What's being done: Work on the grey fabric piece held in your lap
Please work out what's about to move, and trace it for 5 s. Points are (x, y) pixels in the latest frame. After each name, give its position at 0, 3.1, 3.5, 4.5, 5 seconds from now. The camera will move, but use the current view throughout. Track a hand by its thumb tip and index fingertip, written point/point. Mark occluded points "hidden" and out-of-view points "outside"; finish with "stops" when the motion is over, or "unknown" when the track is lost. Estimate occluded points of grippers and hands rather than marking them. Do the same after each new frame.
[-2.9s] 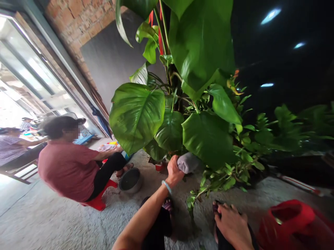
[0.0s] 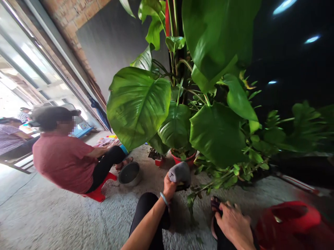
grey cloth: (180, 174) (179, 161) (187, 166) hidden hidden
left hand: (182, 176)/(176, 174) (182, 170)/(178, 166) (188, 168)/(186, 168) unknown

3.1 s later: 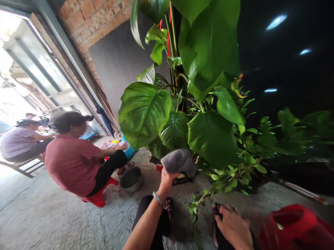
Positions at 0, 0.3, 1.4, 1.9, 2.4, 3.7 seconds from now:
grey cloth: (179, 163) (186, 168) hidden hidden (177, 173) (171, 145)
left hand: (182, 172)/(178, 168) (187, 169)/(186, 170) unknown
right hand: (222, 213)/(219, 213) (223, 214)/(221, 213) (223, 215)/(220, 215) (225, 217)/(222, 215) (223, 217)/(221, 216) (212, 213)/(212, 212)

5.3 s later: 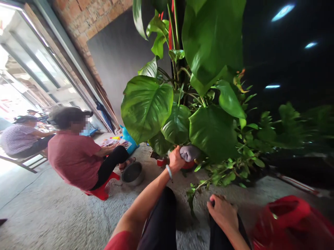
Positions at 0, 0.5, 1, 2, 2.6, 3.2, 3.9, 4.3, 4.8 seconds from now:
grey cloth: (189, 153) (187, 164) (200, 165) (238, 172) (259, 149) (223, 126) (217, 128) (204, 137) (169, 144)
left hand: (183, 162)/(182, 154) (177, 167)/(178, 161) (188, 168)/(185, 161) (213, 162)/(222, 148) (223, 149)/(237, 135) (203, 136)/(206, 123) (203, 150)/(207, 137) (191, 154)/(190, 143) (159, 150)/(156, 143)

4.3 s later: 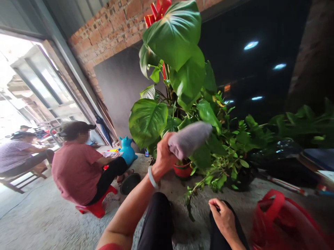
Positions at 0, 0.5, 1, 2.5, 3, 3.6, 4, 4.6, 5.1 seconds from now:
grey cloth: (190, 140) (166, 147) (156, 162) (201, 178) (201, 167) (210, 97) (218, 180) (169, 128) (175, 161)
left hand: (182, 153)/(180, 145) (158, 152)/(156, 148) (147, 165)/(148, 159) (193, 176)/(190, 171) (192, 167)/(193, 163) (203, 101)/(195, 99) (203, 172)/(206, 167) (158, 129)/(152, 123) (167, 165)/(162, 162)

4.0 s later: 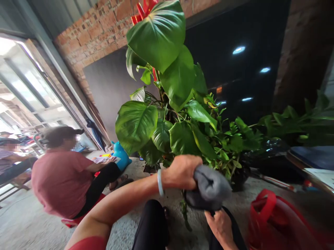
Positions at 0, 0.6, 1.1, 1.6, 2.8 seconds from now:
grey cloth: (210, 186) (157, 132) (166, 167) (177, 173) hidden
left hand: (195, 178)/(198, 173) (146, 134)/(140, 128) (159, 171)/(153, 168) (167, 177)/(164, 171) unknown

